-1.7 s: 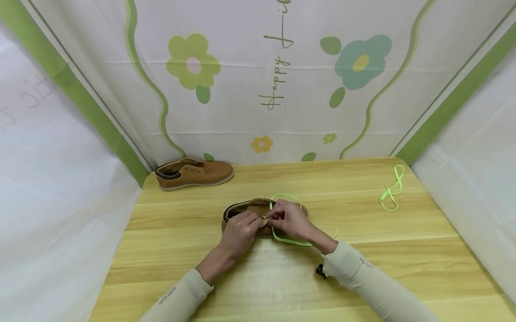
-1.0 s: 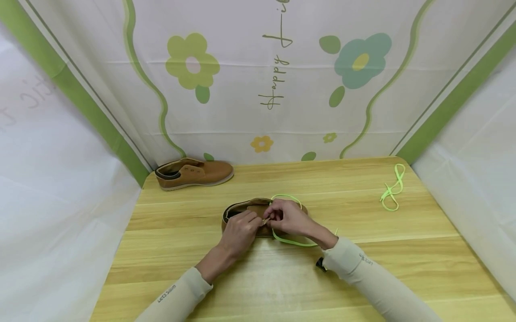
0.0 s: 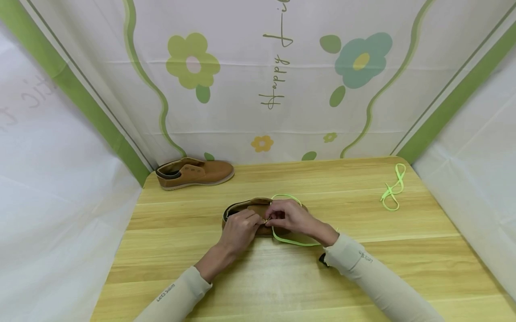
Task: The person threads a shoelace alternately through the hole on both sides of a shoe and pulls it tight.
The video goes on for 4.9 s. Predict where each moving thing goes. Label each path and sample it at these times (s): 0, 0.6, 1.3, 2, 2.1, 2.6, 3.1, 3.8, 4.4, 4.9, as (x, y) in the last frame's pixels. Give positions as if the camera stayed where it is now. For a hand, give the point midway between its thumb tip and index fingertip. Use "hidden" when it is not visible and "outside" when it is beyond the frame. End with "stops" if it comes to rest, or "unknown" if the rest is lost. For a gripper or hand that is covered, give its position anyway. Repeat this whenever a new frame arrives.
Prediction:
neon green shoelace: (275, 233) (274, 225) (273, 220) (274, 215) stops
right hand: (265, 225) (268, 219) (287, 196) (314, 184) (316, 184) (326, 182) (335, 186) (342, 185) (344, 181) (329, 178)

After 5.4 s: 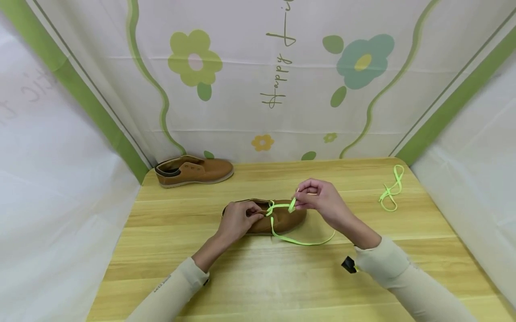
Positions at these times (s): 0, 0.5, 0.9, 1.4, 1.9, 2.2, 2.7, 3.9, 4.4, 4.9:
left hand: (263, 217) (262, 217) (262, 216) (263, 217) (263, 217) (263, 216) (262, 212) (263, 202) stops
right hand: (296, 197) (264, 232) (253, 259) (251, 266) (251, 270) (258, 266) (290, 246) (334, 240) (327, 231) (311, 215)

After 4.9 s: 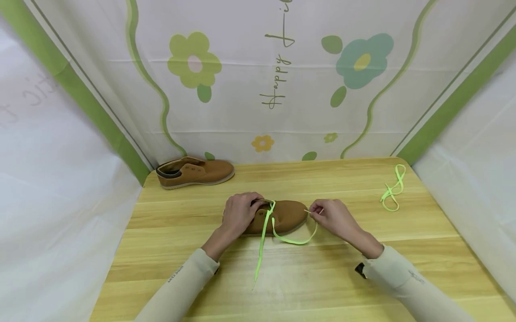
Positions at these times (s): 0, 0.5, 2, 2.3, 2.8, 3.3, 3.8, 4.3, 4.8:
right hand: (311, 215) (288, 202) (267, 203) (268, 203) (266, 202) (265, 204) (263, 204) (270, 197) (282, 191)

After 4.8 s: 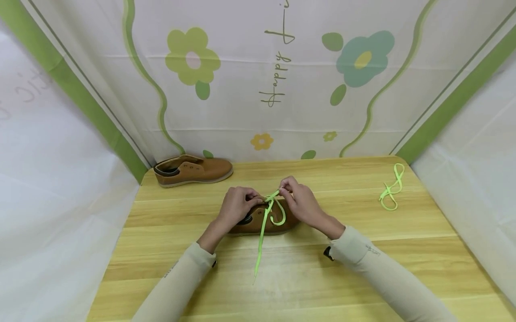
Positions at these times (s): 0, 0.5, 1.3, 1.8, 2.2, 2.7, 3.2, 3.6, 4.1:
left hand: (262, 201) (262, 202) (261, 205) (261, 206) (261, 206) (261, 205) (257, 200) (255, 217) (255, 220)
right hand: (281, 190) (297, 179) (322, 172) (333, 178) (335, 182) (326, 179) (321, 179) (313, 183) (298, 192)

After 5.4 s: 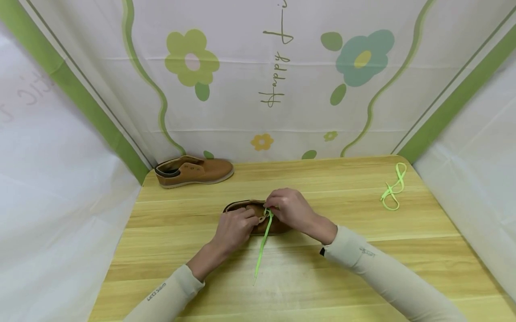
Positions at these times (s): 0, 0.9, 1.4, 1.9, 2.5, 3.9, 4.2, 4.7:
neon green shoelace: (269, 219) (268, 231) (269, 231) (268, 232) (268, 232) (269, 211) stops
right hand: (267, 208) (262, 215) (264, 216) (262, 215) (260, 221) (297, 203) (311, 199) (322, 197)

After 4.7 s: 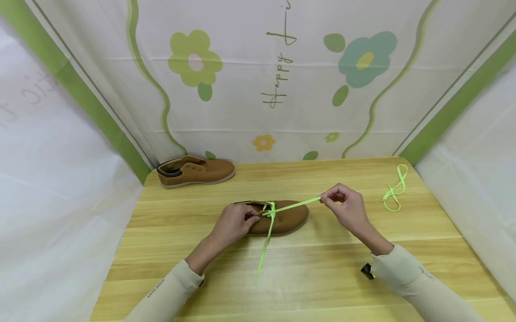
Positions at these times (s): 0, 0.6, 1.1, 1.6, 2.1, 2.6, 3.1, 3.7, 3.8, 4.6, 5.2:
left hand: (258, 221) (258, 221) (259, 221) (258, 220) (258, 220) (259, 219) (258, 219) (254, 205) (255, 204) stops
right hand: (324, 198) (327, 196) (316, 203) (290, 226) (261, 256) (249, 268) (251, 270) (258, 273) (260, 275) (259, 269) (265, 232)

